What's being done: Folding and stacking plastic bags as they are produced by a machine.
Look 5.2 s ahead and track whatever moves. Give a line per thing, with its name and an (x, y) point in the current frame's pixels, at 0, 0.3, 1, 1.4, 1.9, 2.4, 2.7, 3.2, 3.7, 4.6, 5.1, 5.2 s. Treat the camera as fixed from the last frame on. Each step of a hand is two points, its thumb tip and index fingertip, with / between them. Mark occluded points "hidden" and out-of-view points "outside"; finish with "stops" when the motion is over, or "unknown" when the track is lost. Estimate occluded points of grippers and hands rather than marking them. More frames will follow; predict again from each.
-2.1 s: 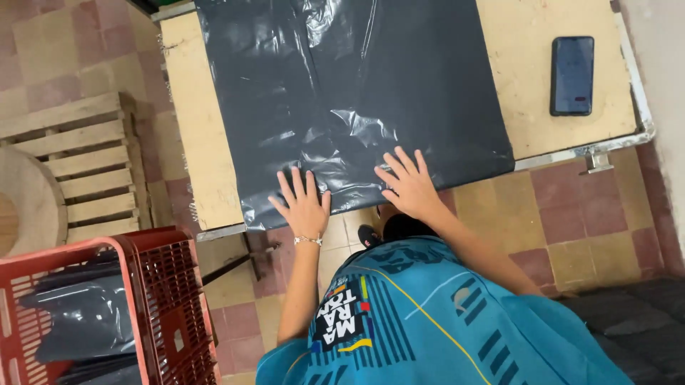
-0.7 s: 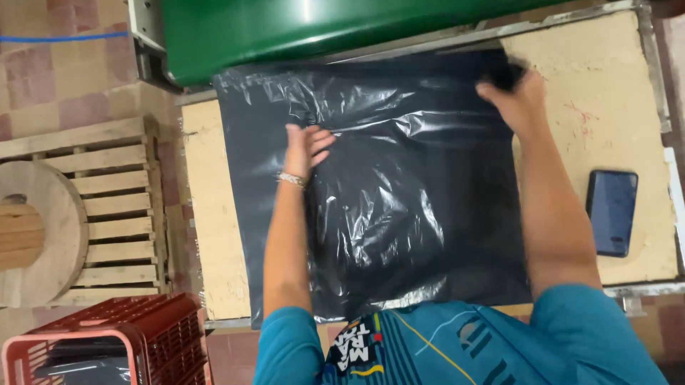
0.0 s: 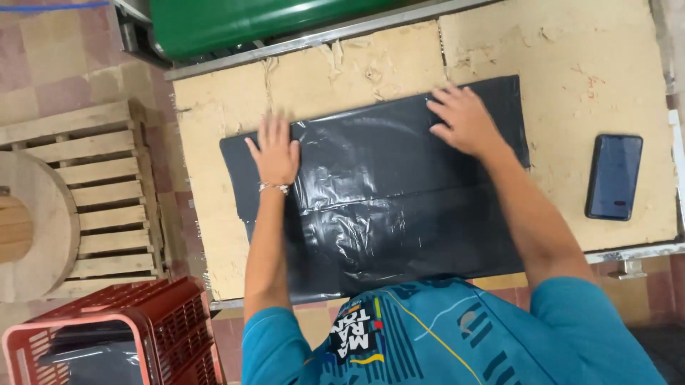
black plastic bag bundle: (383, 195) (389, 195) (392, 189) (375, 147) (378, 161) (381, 156) (379, 153) (379, 155) (383, 210) (422, 189) (430, 191) (437, 209)
left hand: (295, 142)/(287, 114) (265, 146)/(256, 128) (257, 136)/(251, 130) (198, 109)/(204, 100) (262, 224)/(263, 222) (330, 188)/(312, 165) (361, 153)/(346, 124) (297, 201)/(266, 171) (359, 276)/(344, 271) (357, 207)/(348, 207) (406, 151)/(397, 141) (416, 175)/(408, 167)
right hand: (432, 128)/(429, 103) (468, 92)/(473, 82) (475, 78)/(477, 73) (512, 24)/(514, 18) (499, 183)/(499, 186) (396, 178)/(401, 143) (381, 145)/(392, 111) (454, 128)/(482, 100) (352, 277)/(352, 253) (434, 249)/(436, 241) (476, 216)/(494, 200) (483, 206)/(509, 189)

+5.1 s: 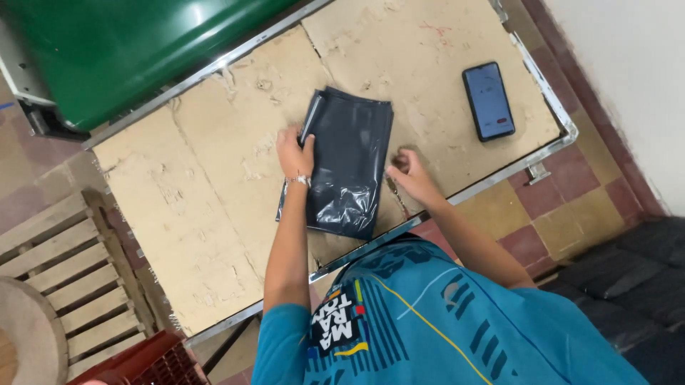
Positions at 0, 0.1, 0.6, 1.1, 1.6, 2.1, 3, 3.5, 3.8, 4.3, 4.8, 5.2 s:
black plastic bag bundle: (345, 163) (346, 170) (289, 261) outside outside outside outside stops
left hand: (312, 135)/(301, 129) (316, 148)/(308, 144) (220, 362)/(216, 366) outside outside outside outside (181, 278)/(163, 270) (253, 200)/(235, 192) (267, 197)/(250, 187) stops
right hand: (386, 168)/(402, 151) (385, 156)/(408, 136) (273, 209)/(262, 204) outside outside outside (160, 333)/(165, 331) (328, 173)/(331, 165) (368, 137)/(374, 120) (367, 137)/(373, 117) (367, 137)/(374, 118) (363, 132)/(373, 118)

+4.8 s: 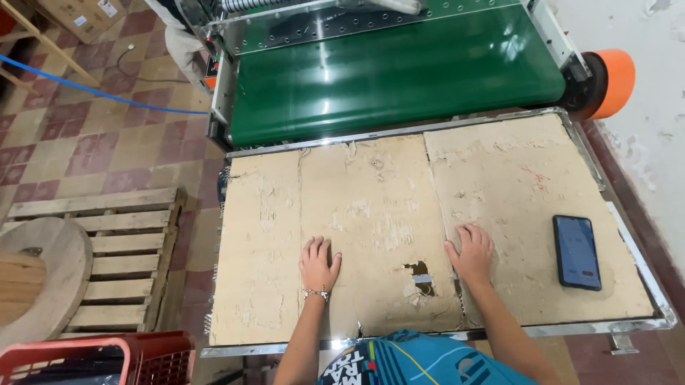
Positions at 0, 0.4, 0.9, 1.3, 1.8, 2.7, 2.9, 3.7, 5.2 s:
black plastic bag bundle: hidden hidden hidden hidden (351, 37) (357, 118) (355, 173) (364, 279) (383, 337)
left hand: (339, 255)/(330, 242) (339, 255)/(330, 242) (337, 244)/(329, 239) (358, 173)/(356, 178) (352, 141)/(353, 150) (341, 174)/(342, 185) (339, 275)/(333, 283) (243, 373)/(244, 376) (170, 371)/(177, 367)
right hand: (446, 241)/(458, 228) (444, 236)/(456, 228) (423, 228)/(436, 212) (425, 231)/(438, 216) (427, 230)/(439, 214) (468, 212)/(469, 211) (467, 234)/(466, 231) (489, 355)/(501, 354) unknown

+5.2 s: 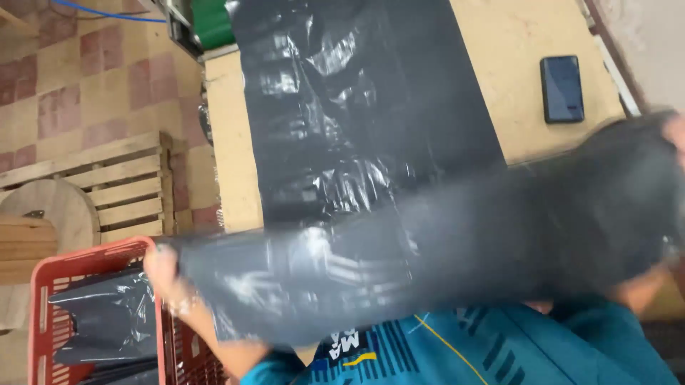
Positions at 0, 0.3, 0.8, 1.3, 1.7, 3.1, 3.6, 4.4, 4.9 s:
black plastic bag bundle: (380, 182) (360, 98) (353, 79) (357, 83) (358, 89) (365, 110) stops
left hand: (189, 210)/(195, 212) (182, 87)/(191, 74) (262, 188)/(260, 201) (331, 189)/(316, 174) (315, 136)/(294, 121) (262, 93)/(260, 84) (269, 75)/(260, 66) (245, 73)/(239, 71) (266, 184)/(268, 187)

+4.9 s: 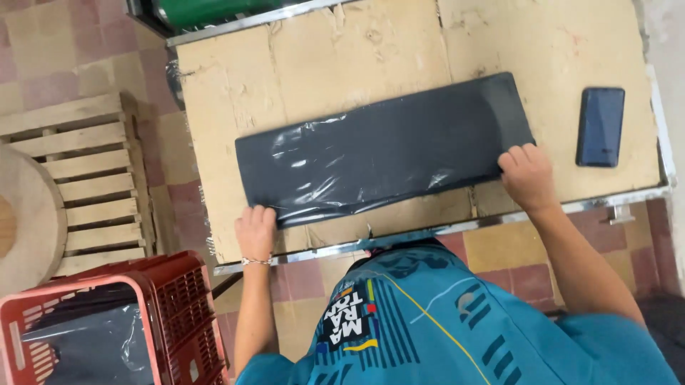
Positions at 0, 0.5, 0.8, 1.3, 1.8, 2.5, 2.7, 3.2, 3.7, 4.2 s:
black plastic bag bundle: (383, 150) (387, 162) (388, 152) (389, 157) (389, 165) (440, 167) (447, 167) (448, 165) (443, 163) (440, 188)
left hand: (265, 215)/(268, 219) (368, 203)/(355, 175) (323, 212)/(295, 186) (336, 164)/(311, 134) (318, 228)/(316, 211) (352, 147)/(354, 153) (363, 165)/(359, 174) (408, 193)/(398, 162) (406, 120)/(396, 96) (420, 161)/(411, 149)
right hand: (514, 161)/(510, 169) (373, 189)/(376, 163) (435, 174)/(451, 140) (417, 130)/(430, 98) (354, 222)/(353, 187) (458, 204)/(431, 202) (439, 214)/(437, 204) (408, 230)/(416, 198) (464, 163)/(486, 135) (472, 145)/(502, 118)

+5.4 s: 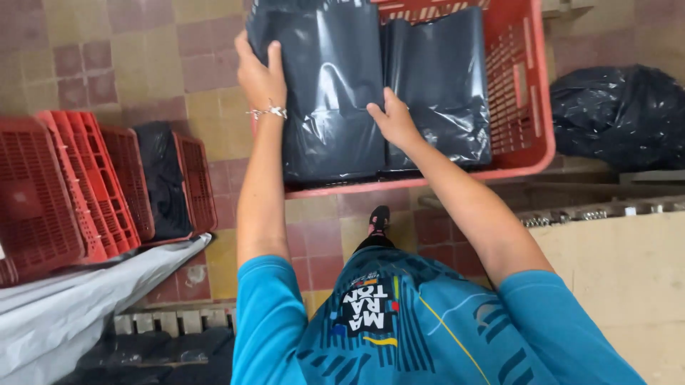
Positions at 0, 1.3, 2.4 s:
black plastic bag bundle: (326, 91) (304, 87) (503, 248)
left hand: (272, 45)/(249, 29) (337, 59)/(302, 44) (612, 352)/(637, 333)
right hand: (370, 103)/(385, 107) (320, 170)/(309, 168) outside

